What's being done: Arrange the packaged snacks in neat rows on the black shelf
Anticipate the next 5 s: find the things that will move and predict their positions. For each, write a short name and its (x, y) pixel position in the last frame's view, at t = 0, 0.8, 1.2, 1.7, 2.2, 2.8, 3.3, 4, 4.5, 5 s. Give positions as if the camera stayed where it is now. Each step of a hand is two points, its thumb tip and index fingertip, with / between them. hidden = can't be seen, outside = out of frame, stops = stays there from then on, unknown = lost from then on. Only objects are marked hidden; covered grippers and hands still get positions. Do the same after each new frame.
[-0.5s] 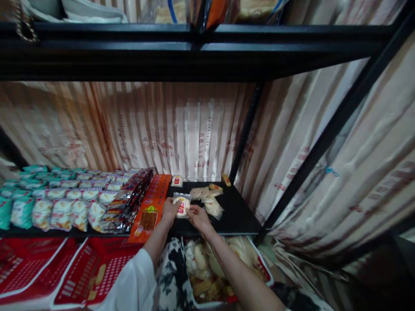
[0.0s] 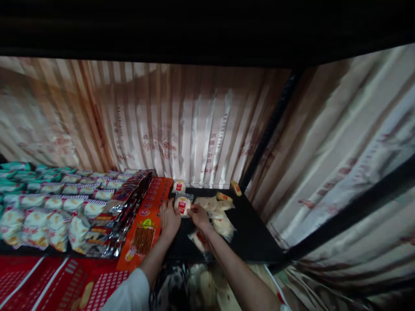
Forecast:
round white cake packet with red label: (183, 206) (179, 189) stops
round white cake packet with red label: (202, 202) (202, 202) (202, 202) (202, 202) (202, 202) (201, 205) (198, 209) (189, 204) (176, 209) (177, 199)
left hand: (175, 208)/(173, 199) (179, 203)/(182, 194) (178, 201)/(180, 192) (176, 200)/(179, 191) (176, 201)/(179, 191) (204, 219)/(203, 206) (191, 213)/(194, 213) (177, 204)/(179, 203) (174, 206)/(172, 200) (172, 196)/(170, 191)
right hand: (188, 211)/(187, 210) (184, 194)/(186, 192) (183, 191)/(184, 188) (182, 189)/(183, 183) (184, 190)/(184, 185) (209, 205)/(202, 201) (210, 205)/(202, 198) (198, 203)/(199, 203) (186, 210)/(188, 207) (181, 198)/(181, 197)

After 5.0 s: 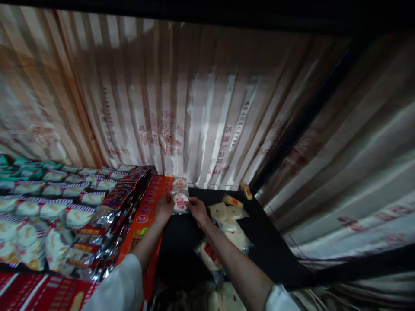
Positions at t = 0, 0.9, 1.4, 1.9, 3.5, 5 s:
round white cake packet with red label: (219, 212) (219, 212) (215, 213) (215, 214) (178, 210) (178, 208)
round white cake packet with red label: (235, 213) (235, 213) (235, 213) (235, 213) (235, 213) (223, 211)
left hand: (175, 201)/(172, 194) (180, 212)/(186, 203) (212, 228)/(216, 217) (213, 218)/(212, 213) (179, 225)/(181, 216) (198, 233)/(200, 225)
right hand: (184, 202)/(184, 201) (199, 203)/(197, 196) (220, 210)/(218, 203) unknown

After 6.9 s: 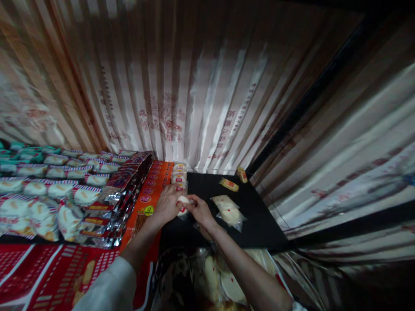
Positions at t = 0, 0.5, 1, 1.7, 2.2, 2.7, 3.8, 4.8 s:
round white cake packet with red label: (224, 203) (224, 203) (224, 203) (221, 201) (201, 220) (189, 221) (179, 209) (178, 204)
left hand: (179, 201)/(185, 192) (178, 211)/(183, 203) (179, 214)/(184, 204) (200, 221)/(205, 211) (197, 219)/(192, 213) unknown
right hand: (183, 205)/(183, 200) (185, 206)/(184, 205) (199, 201)/(197, 196) (230, 204)/(225, 200) (212, 214)/(211, 220) (196, 226)/(197, 225) (187, 207)/(187, 203) (210, 248)/(206, 235)

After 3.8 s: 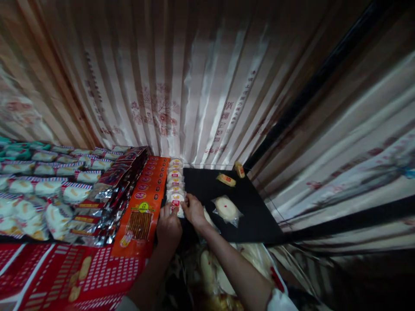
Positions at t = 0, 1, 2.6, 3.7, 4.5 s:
round white cake packet with red label: (209, 219) (200, 231) (178, 225) (175, 214) (175, 216)
left hand: (174, 216)/(178, 208) (195, 252)/(198, 234) unknown
right hand: (183, 203)/(183, 199) (206, 244)/(202, 231) (187, 224)/(186, 220) (203, 210)/(203, 203) (234, 213)/(228, 209)

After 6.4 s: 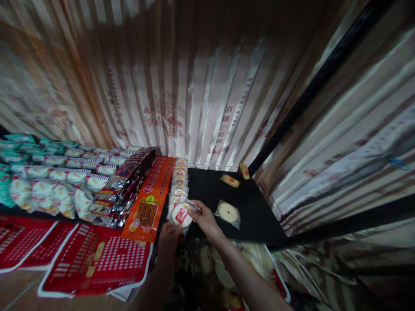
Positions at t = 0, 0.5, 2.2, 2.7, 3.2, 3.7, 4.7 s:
round white cake packet with red label: (182, 213) (177, 213) (174, 206) (174, 211) stops
round white cake packet with red label: (228, 213) (228, 213) (228, 213) (224, 211) (226, 213) (247, 217) (205, 173)
left hand: (179, 224)/(173, 222) (177, 225)/(181, 215) (172, 215)/(177, 209) (198, 260)/(208, 261) unknown
right hand: (187, 210)/(188, 205) (182, 210)/(181, 199) unknown

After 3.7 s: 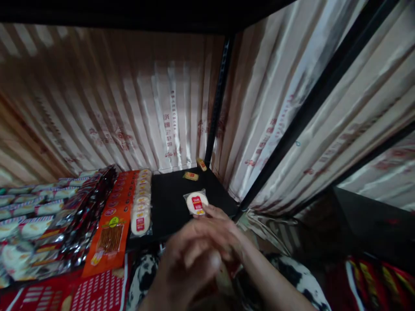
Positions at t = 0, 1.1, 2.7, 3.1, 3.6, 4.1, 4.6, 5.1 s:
round white cake packet with red label: (196, 203) (165, 177) (157, 174) stops
round white cake packet with red label: hidden hidden hidden hidden (190, 243) (187, 245) (176, 216) (170, 200)
left hand: (208, 248)/(210, 240) (165, 179)/(157, 176) (166, 183)/(167, 179) (187, 237)/(194, 233) (183, 263)/(186, 252) (183, 247)/(183, 241) (176, 219)/(178, 219) unknown
right hand: (201, 205)/(197, 208) (167, 176)/(168, 174) (171, 176)/(171, 173) (195, 228)/(191, 224) (199, 257)/(193, 254) (195, 235)/(195, 239) (182, 218)/(183, 213) (173, 199)/(175, 196)

